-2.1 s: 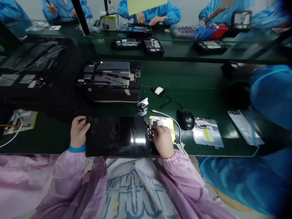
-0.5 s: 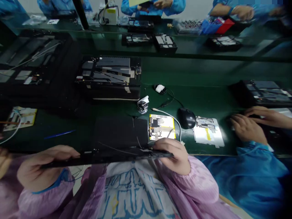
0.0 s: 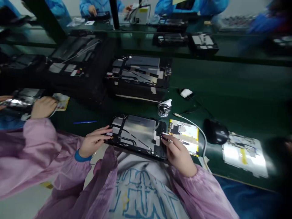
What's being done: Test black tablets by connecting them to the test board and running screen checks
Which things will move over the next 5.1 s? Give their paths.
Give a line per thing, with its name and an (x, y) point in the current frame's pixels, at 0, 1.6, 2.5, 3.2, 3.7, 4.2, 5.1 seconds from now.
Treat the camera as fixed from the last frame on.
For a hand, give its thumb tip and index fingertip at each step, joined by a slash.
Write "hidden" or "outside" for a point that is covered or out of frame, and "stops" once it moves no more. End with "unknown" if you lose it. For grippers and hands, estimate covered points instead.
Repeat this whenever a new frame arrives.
black tablet: (137, 136) (138, 134) (140, 131) (140, 131) (143, 131) (146, 131) (139, 133)
blue pen: (85, 122) (72, 114) (142, 141) (160, 151) (146, 139) (141, 132) (108, 131)
blue pen cap: hidden hidden (141, 145) (164, 125) (162, 127) (158, 132) hidden
left hand: (105, 137)/(111, 139) (83, 114)/(80, 114) (145, 151)/(150, 135) (157, 139)/(161, 137) (156, 144)/(155, 148) (152, 133)/(147, 134) (121, 120)/(124, 117)
right hand: (168, 146)/(160, 141) (144, 140)/(140, 132) (143, 149)/(138, 141) (164, 128)/(163, 130) (163, 129)/(161, 131) (160, 132)/(156, 131) (163, 119)/(169, 105)

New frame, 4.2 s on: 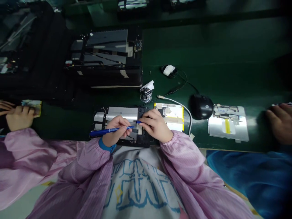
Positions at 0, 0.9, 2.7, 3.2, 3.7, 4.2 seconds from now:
black tablet: (123, 125) (117, 128) (137, 28) (117, 27) stops
black tablet: (104, 49) (104, 49) (104, 49) (92, 54) (117, 135) (114, 135)
blue pen: (109, 131) (80, 134) (100, 122) (98, 125) (70, 128) (83, 131)
left hand: (129, 126)/(126, 128) (93, 119)/(99, 115) (110, 110)/(112, 114) (107, 113)/(110, 116) (79, 116)/(85, 114) (88, 122)/(85, 121)
right hand: (139, 123)/(137, 122) (142, 108)/(145, 91) (149, 22)/(149, 27) (111, 31)/(121, 25) (141, 121)/(147, 105) (126, 138)/(128, 120)

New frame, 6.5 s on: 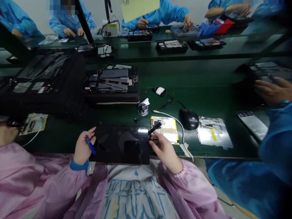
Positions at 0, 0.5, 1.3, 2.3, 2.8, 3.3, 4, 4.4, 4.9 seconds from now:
black tablet: (120, 145) (119, 138) (126, 142) stops
blue pen: (90, 145) (92, 136) (158, 124) (155, 124) (151, 122) (151, 123) (151, 125) stops
left hand: (97, 136)/(89, 138) (99, 129)/(92, 130) (163, 120)/(159, 119) (163, 126)/(157, 122) (153, 120)/(153, 119) (151, 121)/(152, 122) (150, 122)/(152, 124) stops
right hand: (150, 141)/(150, 132) (148, 132)/(149, 127) (165, 119)/(164, 123) (166, 122)/(163, 125) (160, 129)/(157, 127) (160, 129)/(157, 126) (160, 128)/(157, 126) (160, 129)/(156, 126) (158, 130)/(152, 125)

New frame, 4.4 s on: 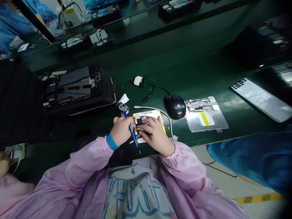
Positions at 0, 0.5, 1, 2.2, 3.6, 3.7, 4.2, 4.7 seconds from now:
black tablet: (111, 151) (111, 151) (111, 151) (111, 151) (111, 151) (111, 151) (103, 148) (111, 147)
blue pen: (131, 129) (132, 130) (136, 140) (131, 131) (133, 132) (131, 132) (63, 147) (72, 151)
left hand: (130, 125)/(132, 128) (131, 126)/(132, 129) (142, 134)/(137, 137) (132, 127)/(132, 130) (130, 129)/(133, 131) (132, 129)/(132, 131) (73, 137)/(68, 138) (75, 141)/(73, 141)
right hand: (140, 131)/(136, 128) (139, 132)/(133, 127) (146, 133)/(146, 135) (143, 129)/(141, 129) (140, 136)/(137, 129) (140, 136)/(137, 130) (140, 128)/(141, 120) (137, 130)/(141, 120)

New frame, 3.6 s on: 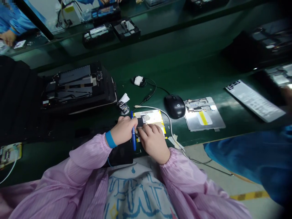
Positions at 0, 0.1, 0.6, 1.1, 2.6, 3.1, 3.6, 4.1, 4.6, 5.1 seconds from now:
black tablet: (111, 151) (111, 151) (103, 148) (109, 148) (115, 148) (112, 150) (110, 151) (111, 150) stops
blue pen: (134, 131) (133, 131) (64, 147) (72, 150) (72, 154) (65, 157) (63, 157) (62, 157) (62, 160) (62, 161)
clear protective film: hidden hidden hidden hidden hidden hidden hidden (85, 153) (126, 149) (83, 173)
left hand: (131, 128)/(134, 130) (133, 128)/(133, 130) (73, 136)/(69, 137) (76, 141)/(73, 140) (71, 142)/(74, 144) (67, 143)/(69, 146) (69, 147)/(68, 149) stops
right hand: (141, 135)/(138, 129) (141, 136)/(138, 129) (141, 127)/(142, 119) (138, 129)/(141, 119) (107, 174)/(94, 169) (104, 175)/(85, 173) (79, 147)/(80, 137) (78, 151)/(77, 153) (127, 123)/(131, 124) (103, 177)/(95, 174)

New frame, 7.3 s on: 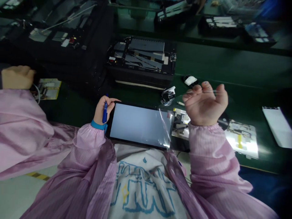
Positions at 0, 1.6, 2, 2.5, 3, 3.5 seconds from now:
clear protective film: (194, 103) (143, 122) hidden hidden hidden hidden
right hand: (223, 84)/(210, 86) (132, 137)/(130, 116) (150, 135)/(147, 134) (164, 143)/(172, 118) (148, 144)/(140, 137) (186, 115)/(185, 107)

